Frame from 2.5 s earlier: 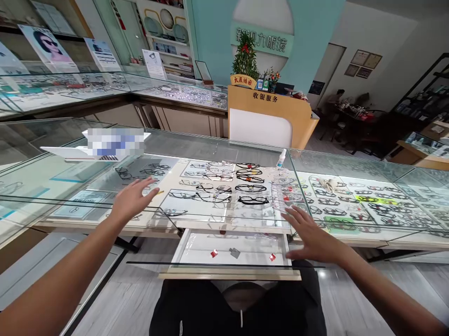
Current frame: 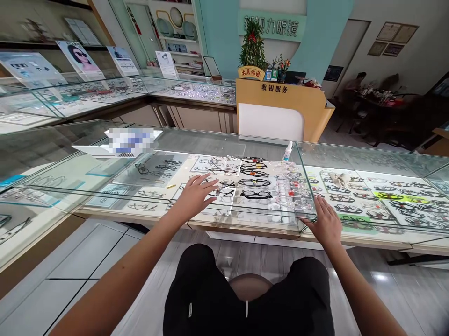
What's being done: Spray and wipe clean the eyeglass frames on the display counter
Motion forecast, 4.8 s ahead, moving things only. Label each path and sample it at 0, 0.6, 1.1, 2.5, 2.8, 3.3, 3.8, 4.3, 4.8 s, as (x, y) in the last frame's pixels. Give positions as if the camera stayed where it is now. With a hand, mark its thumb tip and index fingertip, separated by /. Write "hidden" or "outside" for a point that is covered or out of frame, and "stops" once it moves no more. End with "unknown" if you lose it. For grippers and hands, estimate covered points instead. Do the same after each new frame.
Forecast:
left hand: (216, 196)/(221, 190) (219, 186)/(222, 183) (242, 193)/(245, 183) (253, 177)/(254, 174) (287, 202)/(287, 186) (295, 201)/(295, 192) (293, 193)/(294, 186) stops
right hand: (301, 216)/(315, 196) (301, 216)/(315, 196) (299, 216)/(315, 196) (299, 215)/(314, 195) (299, 213)/(314, 195) (299, 213)/(314, 195) (298, 213)/(314, 195) (298, 212)/(313, 194) (307, 178)/(308, 167)

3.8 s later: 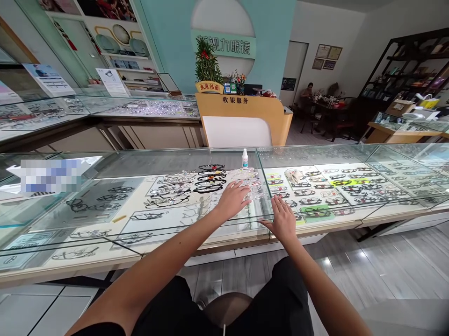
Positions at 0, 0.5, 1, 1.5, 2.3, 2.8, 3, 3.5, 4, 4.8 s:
small white spray bottle: (245, 159) (245, 159) (245, 159) (249, 152) (264, 162) (274, 169) stops
clear-framed eyeglasses: hidden hidden hidden hidden hidden (239, 172) (239, 172) (239, 172) (235, 167) (235, 162)
left hand: (250, 200)/(252, 192) (251, 199)/(253, 191) (251, 199)/(253, 191) (249, 197)/(251, 190) (249, 197)/(252, 191) (249, 197)/(253, 191) (249, 197)/(252, 191) (248, 197)/(251, 190) (248, 195)/(250, 190) (246, 187)/(246, 185)
right hand: (259, 218)/(271, 198) (259, 217)/(270, 197) (259, 183)/(262, 172) (246, 154)/(249, 155) (263, 170)/(265, 166) (248, 181)/(247, 183) (248, 180)/(247, 182) (245, 178)/(244, 180) (242, 174)/(242, 176) (249, 159)/(247, 162)

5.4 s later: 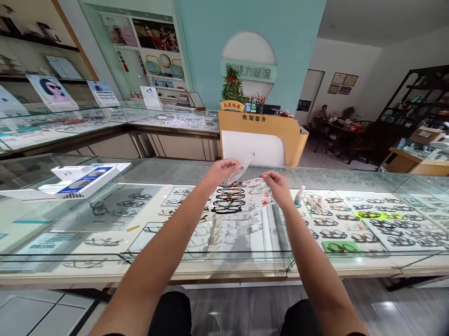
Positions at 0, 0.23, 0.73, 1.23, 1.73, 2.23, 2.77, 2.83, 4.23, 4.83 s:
clear-framed eyeglasses: (242, 169) (233, 166) (233, 169) (234, 170) (240, 166) (231, 163) (289, 180) (305, 185) (357, 251) (389, 274)
beige cleaning cloth: (316, 203) (316, 203) (316, 203) (316, 203) (316, 203) (316, 203) (316, 203) (316, 203) (209, 234) (207, 238)
left hand: (242, 168)/(241, 170) (231, 167)/(232, 169) (232, 174)/(231, 176) (234, 175)/(232, 177) (232, 173)/(230, 174) (230, 171)/(227, 172) (272, 182)/(270, 175) (279, 185)/(277, 179) (222, 226)/(218, 228) (302, 203)/(296, 188)
right hand: (263, 174)/(261, 178) (235, 171)/(236, 172) (243, 174)/(243, 176) (249, 170)/(254, 168) (246, 173)/(248, 178) (245, 174)/(250, 173) (281, 196)/(279, 189) (298, 202)/(293, 197) (357, 246)/(349, 241) (388, 269)/(371, 257)

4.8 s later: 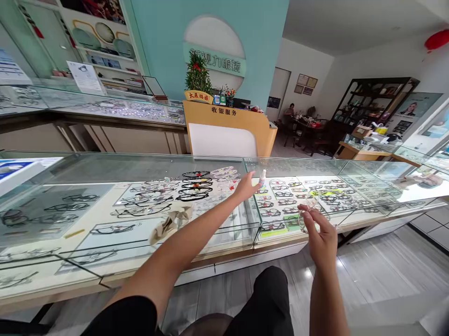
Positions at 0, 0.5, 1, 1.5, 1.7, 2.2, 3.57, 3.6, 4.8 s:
small white spray bottle: (262, 179) (247, 168) (170, 157) (174, 168) (178, 167) (180, 169) (56, 192) (56, 191) (60, 193)
clear-framed eyeglasses: (306, 218) (286, 206) (216, 149) (197, 157) (192, 159) (189, 158) (209, 158) stops
beige cleaning cloth: (170, 225) (170, 225) (170, 225) (170, 225) (170, 225) (170, 225) (170, 225) (170, 225) (178, 216)
left hand: (261, 185)/(257, 173) (248, 167)/(248, 167) (161, 140)/(173, 164) (172, 153)/(178, 174) (177, 156)/(180, 176) (182, 158)/(182, 177) (77, 196)/(65, 194) (76, 197)/(64, 194) (186, 205)/(188, 202)
right hand: (305, 215)/(298, 211) (291, 201)/(283, 198) (210, 158)/(206, 160) (194, 166)/(190, 170) (190, 168)/(186, 173) (190, 165)/(184, 172) (208, 161)/(202, 162) stops

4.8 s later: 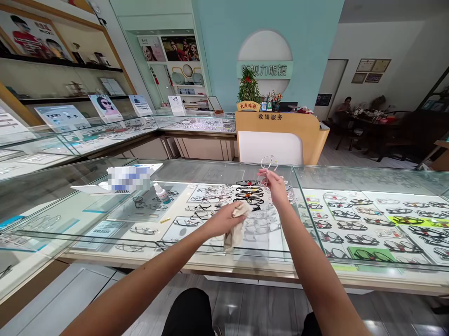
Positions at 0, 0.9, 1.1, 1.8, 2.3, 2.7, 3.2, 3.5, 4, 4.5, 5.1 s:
clear-framed eyeglasses: (268, 167) (253, 171) (250, 170) (249, 171) (249, 171) (247, 171) (245, 175) (243, 176) (245, 175) (248, 171) (245, 174)
beige cleaning cloth: (236, 225) (238, 179) (242, 177) (244, 178) (247, 174) (251, 172) (251, 174) (248, 175) (249, 174) (251, 171) (247, 175)
left hand: (245, 217)/(246, 213) (243, 169)/(241, 174) (245, 171)/(239, 173) (245, 172)/(245, 182) stops
right hand: (267, 171)/(260, 171) (255, 176)/(248, 181) (251, 178)/(245, 184) (248, 180)/(242, 187) (247, 180)/(241, 187) (249, 178)/(242, 186) (247, 181)/(241, 189) (244, 182)/(238, 192) (245, 181)/(240, 189) (248, 177)/(243, 185) (244, 183)/(239, 192)

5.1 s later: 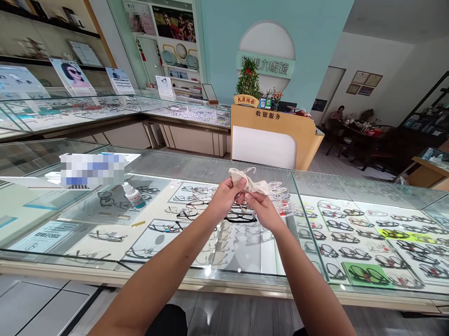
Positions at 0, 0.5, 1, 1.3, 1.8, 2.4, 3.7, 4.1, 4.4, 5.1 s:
clear-framed eyeglasses: (247, 182) (249, 181) (265, 174) (261, 175) (260, 174) (265, 174) (278, 182) (278, 184) (277, 184) (282, 184)
beige cleaning cloth: (248, 183) (249, 182) (242, 173) (248, 182) (244, 190) (253, 190) (260, 191) (255, 195) (256, 199) (257, 198)
left hand: (247, 179)/(243, 188) (248, 182)/(243, 188) (237, 170)/(245, 168) (246, 184)/(257, 181) (250, 183)/(249, 183) (254, 188)/(248, 186) (252, 191)/(247, 193) (240, 182)/(238, 179) (256, 191)/(248, 198) (248, 179)/(252, 192)
right hand: (245, 194)/(237, 203) (247, 193)/(239, 201) (266, 184)/(254, 187) (262, 186)/(249, 188) (261, 188)/(248, 189) (265, 186)/(253, 187) (282, 179)/(272, 184) (284, 179)/(275, 183) (282, 180)/(272, 184) (288, 180)/(277, 182)

